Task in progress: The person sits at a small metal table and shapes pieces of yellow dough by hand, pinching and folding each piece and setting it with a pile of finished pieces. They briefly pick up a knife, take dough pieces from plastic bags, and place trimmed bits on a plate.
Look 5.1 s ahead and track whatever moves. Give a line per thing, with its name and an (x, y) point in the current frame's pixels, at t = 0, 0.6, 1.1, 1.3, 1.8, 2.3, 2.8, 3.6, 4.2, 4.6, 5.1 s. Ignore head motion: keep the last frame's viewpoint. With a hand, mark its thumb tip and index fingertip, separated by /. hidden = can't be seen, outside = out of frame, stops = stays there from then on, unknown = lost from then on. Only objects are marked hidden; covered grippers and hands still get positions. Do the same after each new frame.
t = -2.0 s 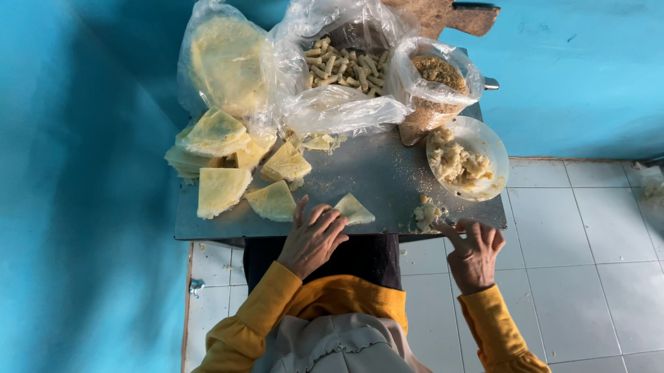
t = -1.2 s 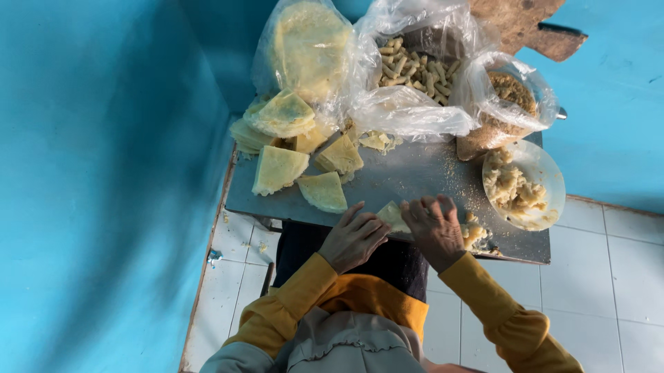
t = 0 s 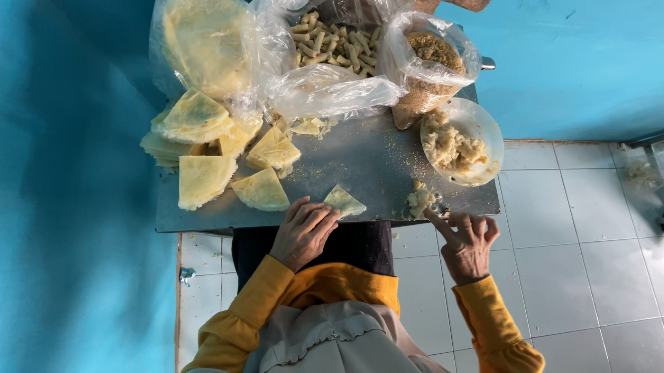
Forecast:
left hand: (336, 225)/(338, 211) (347, 225)/(350, 210) (352, 226)/(355, 209) (352, 226)/(353, 210) (340, 225)/(343, 211) (342, 226)/(344, 211) (341, 227)/(343, 213) (345, 223)/(345, 211) (346, 221)/(347, 210) (347, 223)/(348, 210) (341, 214)/(341, 202)
right hand: (461, 238)/(429, 213) (372, 204)/(346, 189) (376, 206)/(349, 190) (379, 192)/(359, 180) (418, 136)/(415, 129) (416, 83)/(413, 61) (435, 62)/(441, 33) (433, 37)/(452, 7) (429, 59)/(438, 20) (425, 49)/(430, 17) (438, 41)/(458, 17)

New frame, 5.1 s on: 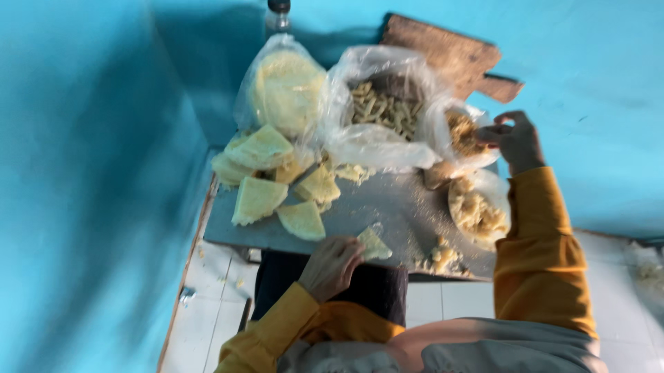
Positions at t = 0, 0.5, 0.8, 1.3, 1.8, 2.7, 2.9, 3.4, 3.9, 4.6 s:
left hand: (359, 256)/(361, 245) (355, 250)/(347, 245) (353, 249)/(348, 246) (362, 259)/(360, 246) (361, 259)/(359, 246) (363, 265)/(370, 247) (363, 264)/(369, 248) (365, 261)/(371, 251) (363, 260)/(367, 249) (359, 247)/(361, 241)
right hand: (470, 120)/(489, 105) (367, 244)/(368, 231) (387, 264)/(378, 243) (395, 249)/(392, 221) (372, 247)/(380, 212) (397, 249)/(388, 223) (394, 250)/(387, 220) (381, 257)/(374, 234) (375, 246)/(373, 205) (377, 245)/(374, 215)

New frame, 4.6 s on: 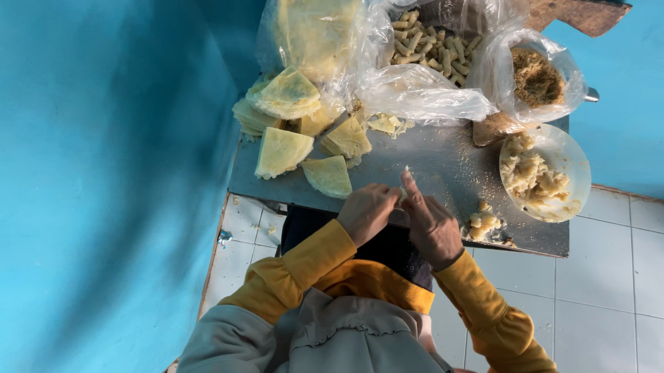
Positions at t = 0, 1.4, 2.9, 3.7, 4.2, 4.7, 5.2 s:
thin yellow triangular dough wrapper: hidden hidden (411, 193) (398, 206) (404, 207) (412, 208) (411, 207)
left hand: (388, 205)/(391, 199) (399, 205)/(392, 164) (360, 207)/(357, 187) (379, 227)/(385, 210) (383, 227)/(391, 211) (392, 228)/(397, 213) (393, 228)/(399, 213)
right hand: (407, 204)/(407, 173) (412, 210)/(416, 170) (419, 192)/(422, 177) (510, 265)/(487, 228) (470, 228)/(442, 208) (440, 199)/(421, 197) (447, 203)/(420, 186)

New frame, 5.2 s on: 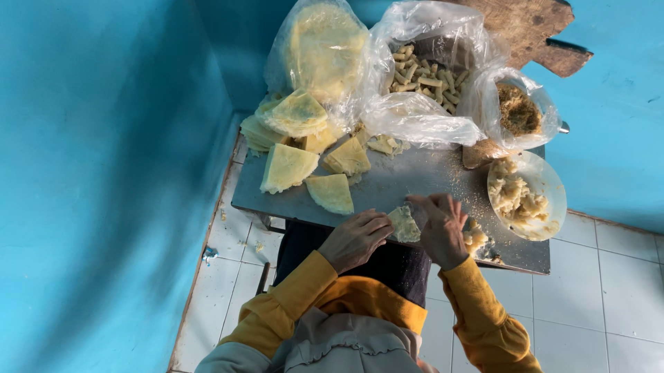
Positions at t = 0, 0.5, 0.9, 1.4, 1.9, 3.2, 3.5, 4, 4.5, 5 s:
left hand: (385, 245)/(392, 230) (385, 244)/(391, 230) (384, 244)/(390, 230) (370, 242)/(388, 231) (372, 229)/(371, 220) (384, 224)/(381, 222) (380, 226)/(382, 219) (383, 229)/(390, 221) (382, 239)/(396, 229) (390, 230)/(397, 221)
right hand: (437, 221)/(411, 205) (429, 225)/(417, 200) (436, 231)/(407, 213) (497, 180)/(487, 168) (506, 94)/(509, 86) (416, 232)/(425, 207) (397, 222)/(401, 197) (422, 232)/(435, 202) (424, 230)/(432, 196) (407, 233)/(414, 198)

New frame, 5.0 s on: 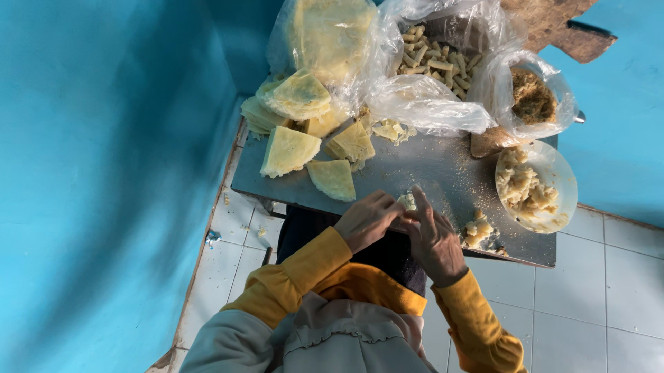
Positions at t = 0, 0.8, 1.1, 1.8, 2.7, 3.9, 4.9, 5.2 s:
thin yellow triangular dough wrapper: hidden hidden hidden hidden hidden (332, 176) (400, 209) (397, 210)
left hand: (392, 218)/(400, 210) (393, 201)/(395, 200) (389, 213)/(391, 206) (389, 220)/(390, 204) (372, 200)/(375, 175) (320, 199)/(327, 183) (382, 230)/(385, 217) (380, 231)/(381, 220)
right hand: (409, 222)/(418, 186) (409, 211)/(424, 169) (406, 219)/(416, 192) (408, 210)/(418, 188) (399, 195)/(419, 155) (342, 175)/(353, 140) (452, 226)/(444, 217) (492, 268)/(473, 244)

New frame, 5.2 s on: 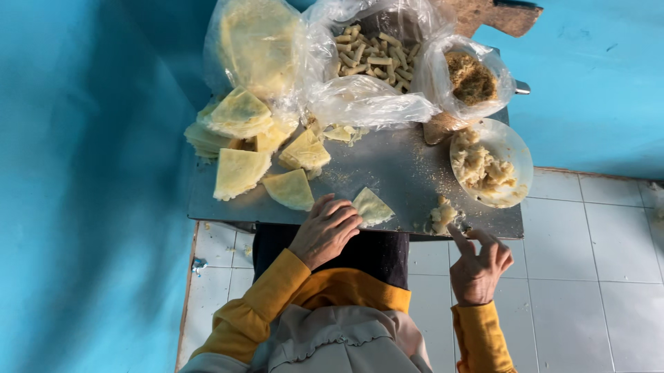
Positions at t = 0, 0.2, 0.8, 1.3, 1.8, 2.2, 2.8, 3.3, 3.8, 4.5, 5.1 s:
left hand: (359, 232)/(357, 221) (357, 232)/(357, 221) (361, 232)/(363, 220) (365, 232)/(366, 220) (366, 232)/(372, 211) (365, 232)/(373, 216) (361, 232)/(370, 217) (358, 235)/(367, 218) (360, 230)/(363, 217) (359, 218)/(350, 207) (359, 214)/(354, 209)
right hand: (473, 248)/(451, 228) (469, 252)/(447, 229) (410, 212)/(380, 195) (402, 204)/(379, 186) (407, 203)/(385, 194) (409, 203)/(389, 193) (418, 204)/(403, 193) (449, 62)/(447, 47) (467, 61)/(484, 42) (474, 76)/(492, 58) (381, 216)/(378, 208)

